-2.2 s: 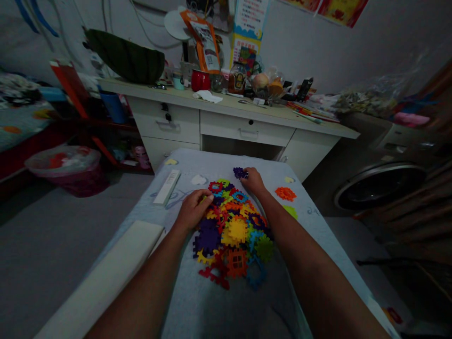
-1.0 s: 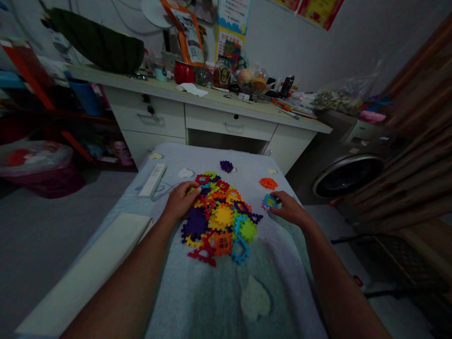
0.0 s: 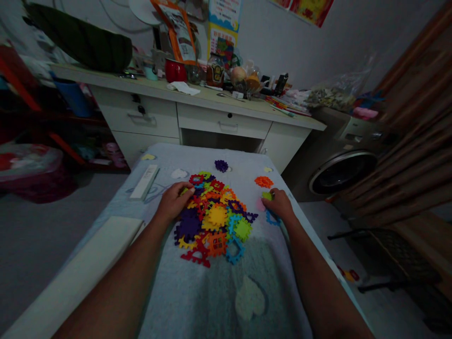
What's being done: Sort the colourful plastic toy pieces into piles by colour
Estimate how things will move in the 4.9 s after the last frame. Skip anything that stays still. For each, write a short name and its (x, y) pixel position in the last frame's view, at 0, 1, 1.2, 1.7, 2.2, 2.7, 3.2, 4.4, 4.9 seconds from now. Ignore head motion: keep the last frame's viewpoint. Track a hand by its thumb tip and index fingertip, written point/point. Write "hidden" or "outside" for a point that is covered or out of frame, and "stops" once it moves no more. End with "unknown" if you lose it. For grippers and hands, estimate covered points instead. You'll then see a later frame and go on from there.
purple open-frame toy piece: (235, 206) (235, 206) (238, 207) (238, 191) (228, 170) (220, 169) stops
green open-frame toy piece: (205, 175) (205, 175) (205, 175) (205, 175) (205, 175) (205, 175) (203, 176) (239, 166) (256, 164)
right hand: (263, 199)/(269, 193) (258, 210)/(259, 202) (234, 216)/(235, 207) (242, 193)/(239, 192) (232, 167)/(236, 165) (227, 171)/(224, 165) (209, 186)/(202, 182) (244, 163)/(244, 162) (260, 165)/(261, 164)

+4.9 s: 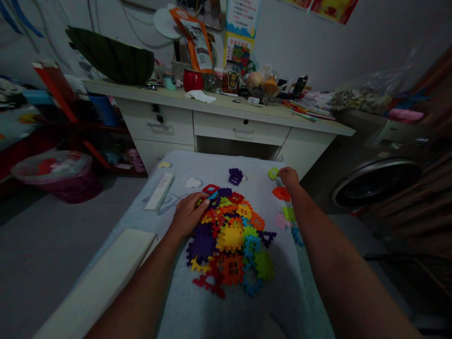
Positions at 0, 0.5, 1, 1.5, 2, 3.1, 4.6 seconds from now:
green open-frame toy piece: (273, 173) (277, 177) (281, 182) (293, 212) hidden (291, 213) (291, 213)
small yellow toy piece: (244, 211) (244, 211) (244, 211) (244, 211) (244, 211) (271, 177) (271, 176)

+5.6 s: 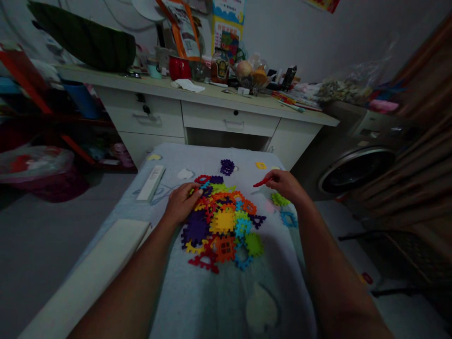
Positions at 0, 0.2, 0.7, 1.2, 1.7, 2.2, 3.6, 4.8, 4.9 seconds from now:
red window toy piece: (263, 182) (281, 205) (295, 243) (297, 242) (301, 245) stops
purple triangular toy piece: (258, 220) (258, 220) (258, 220) (258, 220) (257, 218) (261, 217) (263, 217) (236, 169) (234, 169)
right hand: (267, 184)/(265, 183) (288, 206)/(285, 205) (301, 254)/(296, 245) (292, 245)/(298, 242) (256, 225)/(256, 217) (258, 220)/(255, 217) (262, 223)/(262, 209) (239, 174)/(238, 168) (239, 174)/(238, 169)

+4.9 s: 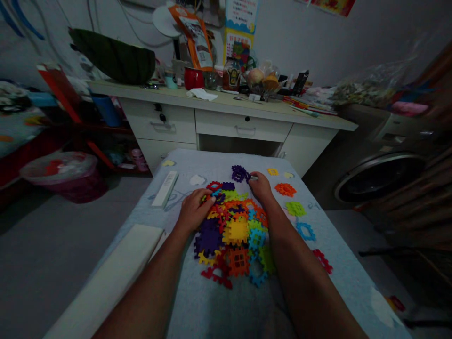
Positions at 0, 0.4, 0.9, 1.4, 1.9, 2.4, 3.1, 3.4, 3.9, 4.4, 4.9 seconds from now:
solid purple square toy piece: (228, 186) (229, 186) (237, 179) (248, 175) (244, 176) (239, 173) stops
red open-frame toy piece: (214, 186) (214, 186) (214, 186) (214, 186) (214, 186) (214, 186) (221, 185) (225, 182) (249, 181) (321, 245) (318, 260)
left hand: (213, 198)/(213, 194) (205, 192)/(211, 191) (207, 198)/(211, 193) stops
right hand: (250, 180)/(249, 175) (234, 192)/(228, 187) (245, 180)/(240, 179) (255, 173)/(257, 173) (254, 177)/(251, 174) (247, 184)/(239, 179) (226, 193)/(221, 191) (228, 189)/(226, 188) (254, 188)/(251, 188) (327, 253)/(321, 252) (314, 260)/(313, 246)

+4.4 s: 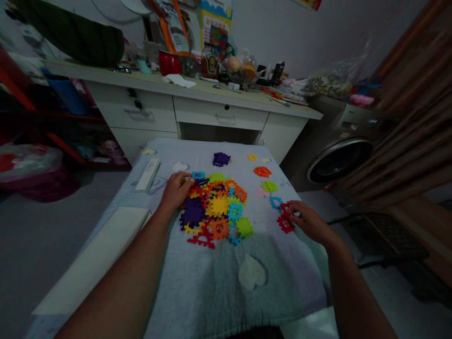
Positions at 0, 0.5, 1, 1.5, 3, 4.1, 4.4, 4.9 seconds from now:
red open-frame toy piece: (286, 211) (285, 223) hidden hidden (293, 224) stops
solid green square toy piece: (244, 227) (244, 227) (244, 227) (244, 227) (252, 211) (270, 186) stops
right hand: (291, 216)/(287, 216) (282, 223)/(282, 214) (271, 206)/(276, 197) (255, 205)/(257, 198) (249, 219)/(252, 202) (267, 185)/(268, 182) (244, 198)/(243, 188) (242, 199)/(242, 190)

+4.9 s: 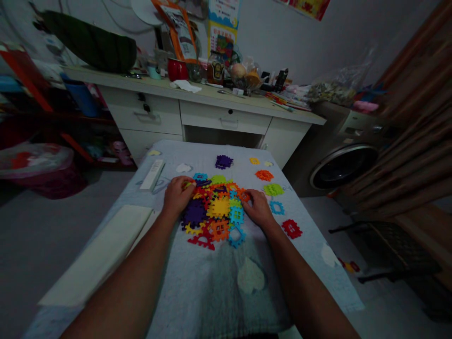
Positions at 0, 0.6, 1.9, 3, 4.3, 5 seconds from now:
orange toy piece: (244, 195) (252, 188) (268, 176) stops
blue window toy piece: (237, 216) (237, 216) (238, 214) (250, 208) hidden (281, 209)
right hand: (243, 201)/(243, 193) (250, 193)/(253, 187) (239, 220)/(240, 206) (251, 216)/(250, 202) unknown

